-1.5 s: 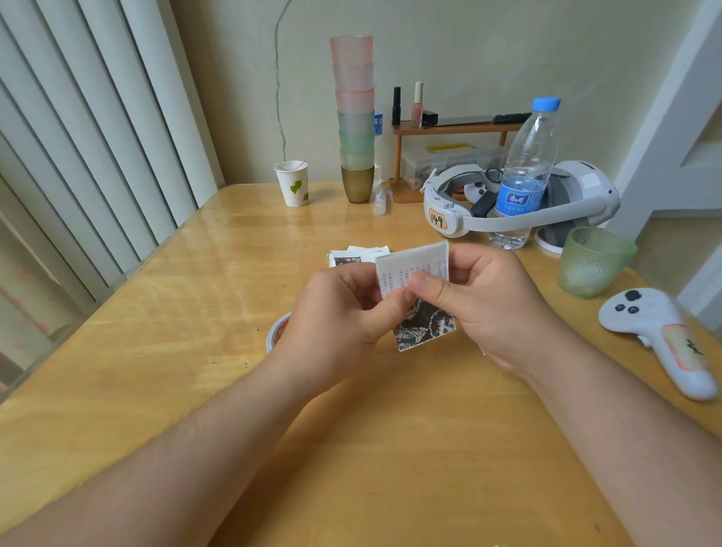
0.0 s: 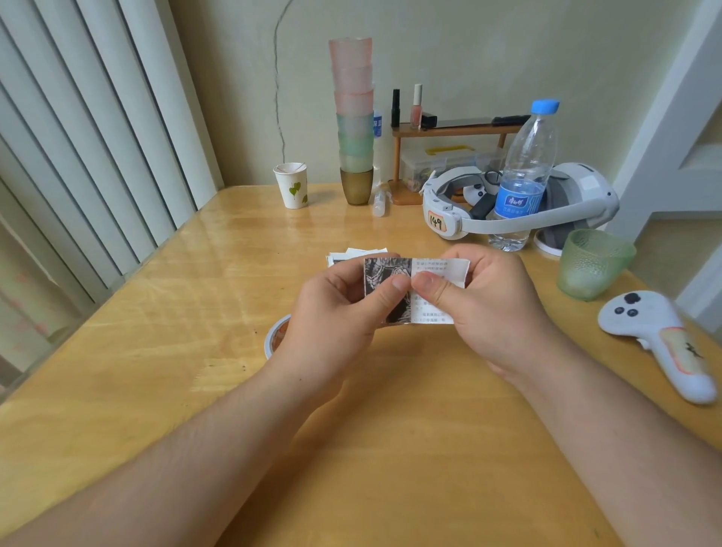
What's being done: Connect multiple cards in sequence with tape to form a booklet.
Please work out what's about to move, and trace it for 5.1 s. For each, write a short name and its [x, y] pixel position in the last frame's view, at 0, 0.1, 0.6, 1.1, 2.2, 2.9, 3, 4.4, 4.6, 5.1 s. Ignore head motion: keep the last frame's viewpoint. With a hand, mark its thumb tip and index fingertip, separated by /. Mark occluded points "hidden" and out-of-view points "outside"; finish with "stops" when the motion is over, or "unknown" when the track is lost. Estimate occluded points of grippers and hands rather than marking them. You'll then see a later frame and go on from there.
card with black picture and text: [414, 291] [416, 290] [404, 279] [412, 278] [408, 254] [366, 249] [362, 253] [352, 261] stops
roll of white tape: [276, 336] [276, 336] [276, 336] [276, 336] [276, 336] [276, 336] [276, 336] [324, 340] [344, 313] [345, 299]
left hand: [399, 282]/[403, 272] [403, 285]/[407, 279] [398, 281]/[397, 270] [395, 279]/[399, 287] [368, 254]/[397, 246] [342, 239]/[342, 250] [337, 248]/[339, 257] [344, 354]/[327, 342] [357, 306]/[357, 297] [354, 318]/[352, 299]
right hand: [409, 275]/[423, 289] [410, 277]/[424, 289] [407, 269]/[402, 258] [417, 270]/[411, 256] [436, 243]/[419, 239] [388, 240]/[391, 243] [387, 244]/[390, 248] [386, 283]/[371, 282] [396, 271]/[382, 267] [384, 295]/[369, 286]

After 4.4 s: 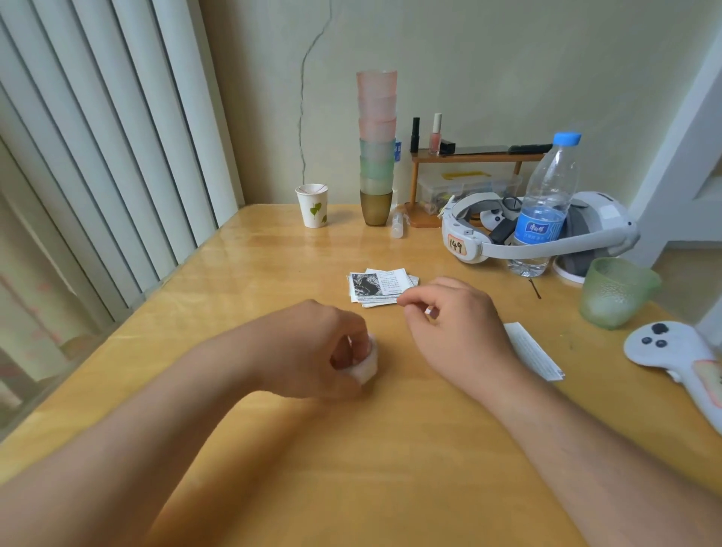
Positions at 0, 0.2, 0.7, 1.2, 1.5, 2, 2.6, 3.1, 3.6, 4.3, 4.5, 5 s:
roll of white tape: [355, 361] [376, 335] [376, 321] [377, 320] [381, 334] [381, 328] [374, 334] [370, 331] [381, 338] [370, 334] [370, 330] [366, 325]
left hand: [373, 376]/[355, 363] [387, 329]/[387, 319] [382, 340]/[381, 321] [392, 344]/[378, 331] [396, 345]/[384, 330] [394, 335]/[399, 327] [393, 333]/[393, 333] [394, 327]/[391, 323] [391, 309]/[392, 325] [395, 328]/[393, 334] [395, 315]/[394, 327] [380, 308]/[380, 315]
right hand: [412, 305]/[397, 304] [424, 295]/[411, 290] [412, 318]/[398, 309] [400, 325]/[401, 316] [400, 330]/[409, 334] [403, 336]/[402, 319] [399, 334]/[405, 334] [406, 322]/[411, 331] [407, 310]/[407, 313] [404, 329]/[403, 334] [406, 319]/[401, 323] [403, 317]/[400, 326]

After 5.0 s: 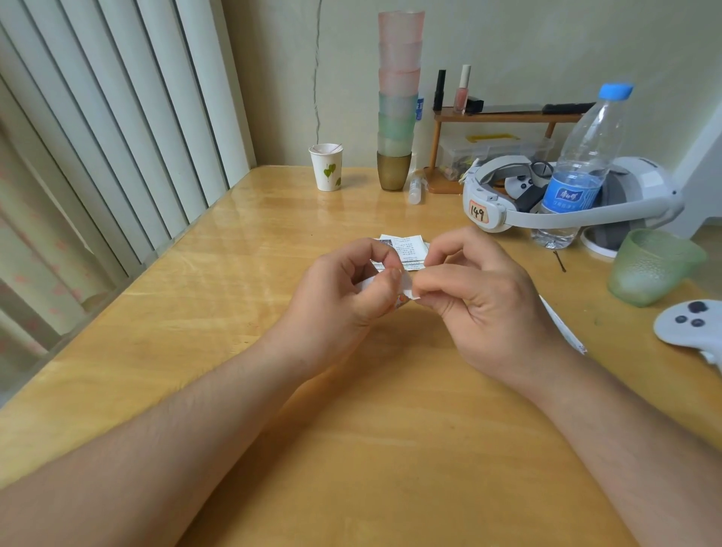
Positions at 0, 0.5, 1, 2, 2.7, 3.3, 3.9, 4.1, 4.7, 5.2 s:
roll of white tape: [381, 288] [358, 294] [345, 300] [311, 316] stops
small white piece of tape: [410, 286] [444, 257] [429, 255] [415, 261] [419, 272] [435, 286] [435, 282] [436, 280] [438, 274] [439, 267]
left hand: [395, 273]/[395, 279] [369, 295]/[381, 249] [393, 274]/[409, 255] [403, 258]/[410, 266] [402, 281]/[434, 285] [426, 309]/[459, 288] [422, 309]/[455, 295] [421, 314]/[452, 296] [417, 320]/[454, 284] [426, 331]/[448, 247]
right hand: [419, 283]/[417, 292] [442, 260]/[446, 261] [443, 258]/[428, 263] [439, 255]/[433, 242] [432, 267]/[416, 267] [432, 279]/[430, 276] [429, 281]/[433, 280] [425, 286]/[434, 281] [430, 294]/[431, 260] [441, 268]/[442, 268]

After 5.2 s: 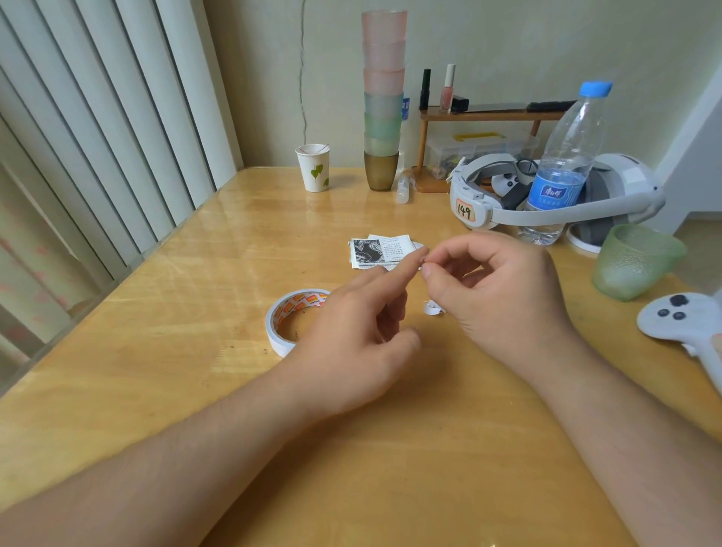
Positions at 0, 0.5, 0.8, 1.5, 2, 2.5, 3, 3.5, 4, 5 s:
small white piece of tape: [423, 266] [426, 269] [429, 273] [432, 256] [434, 256] [432, 252] [432, 251] [442, 256] [438, 274] [496, 282]
left hand: [412, 331]/[432, 246] [421, 332]/[434, 247] [424, 336]/[444, 252] [429, 326]/[442, 248] [422, 332]/[437, 244] [421, 330]/[435, 241] [422, 332]/[436, 241] [417, 328]/[451, 262] [400, 303]/[435, 259] [418, 332]/[452, 289]
right hand: [425, 267]/[426, 268] [432, 265]/[430, 271] [436, 266]/[434, 273] [434, 262]/[433, 260] [445, 251]/[437, 263] [437, 257]/[430, 252] [431, 256]/[430, 252] [447, 254]/[450, 258] [447, 280]/[452, 287] [511, 303]/[494, 283]

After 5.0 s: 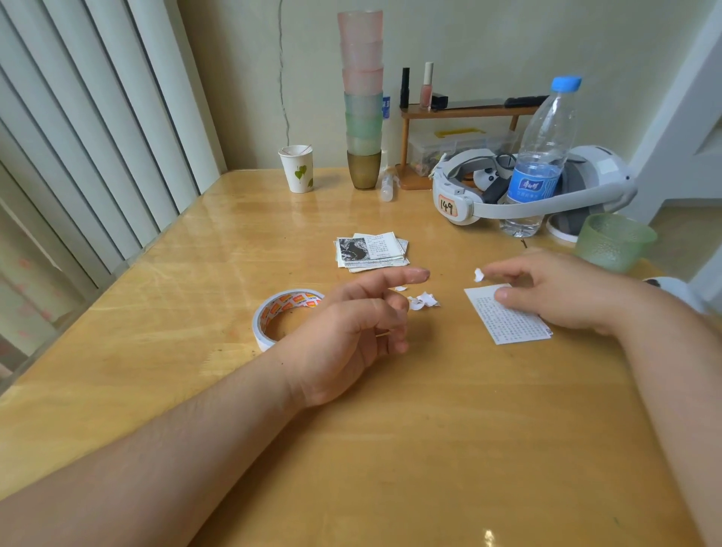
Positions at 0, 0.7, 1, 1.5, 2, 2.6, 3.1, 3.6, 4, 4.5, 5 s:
white card with printed text: [507, 315] [507, 315] [507, 315] [507, 315] [507, 315] [508, 316] [493, 302] [413, 272] [412, 285] [418, 285] [417, 301]
small white piece of tape: [478, 274] [483, 294] [475, 291] [460, 286] [439, 299] stops
left hand: [402, 326]/[433, 282] [399, 327]/[431, 283] [400, 330]/[431, 285] [401, 330]/[432, 286] [402, 331]/[432, 286] [402, 331]/[433, 288] [402, 333]/[434, 287] [394, 296]/[409, 259] [385, 298]/[397, 269] [405, 339]/[400, 273] [398, 298]/[391, 293]
right hand: [493, 294]/[477, 275] [497, 262]/[485, 258] [475, 292]/[465, 287] [458, 271]/[450, 275] [489, 274]/[473, 269] [488, 310]/[487, 293] [486, 280]/[487, 271] [425, 260]/[411, 256] [420, 270]/[409, 275] [422, 274]/[405, 276] [415, 291]/[393, 288]

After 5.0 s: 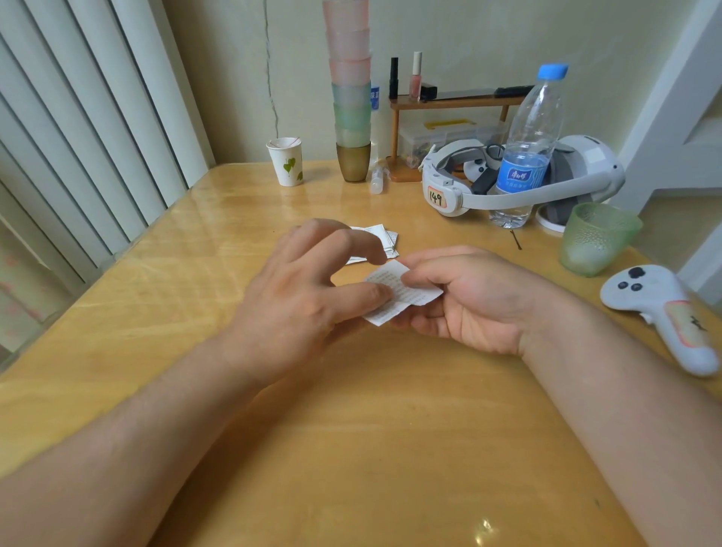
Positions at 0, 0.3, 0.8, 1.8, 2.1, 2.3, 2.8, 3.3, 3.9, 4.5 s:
white card with printed text: [399, 291] [395, 298] [390, 250] [397, 238] [395, 238] [394, 239] [392, 238] [389, 237] [410, 219] [390, 261]
left hand: [383, 289]/[378, 284] [385, 286]/[375, 289] [364, 268]/[370, 243] [399, 309]/[402, 233] [378, 299]/[413, 246] [365, 286]/[412, 246] [345, 264]/[390, 243] [329, 252]/[383, 238] [317, 218]/[344, 217] [324, 234]/[346, 232]
right hand: [402, 282]/[379, 279] [394, 285]/[374, 282] [408, 223]/[386, 245] [407, 234]/[408, 236] [409, 235]/[408, 240] [408, 237]/[408, 236] [407, 238]/[408, 236] [407, 237]/[408, 238] [442, 227]/[455, 223] [421, 241]/[416, 236]

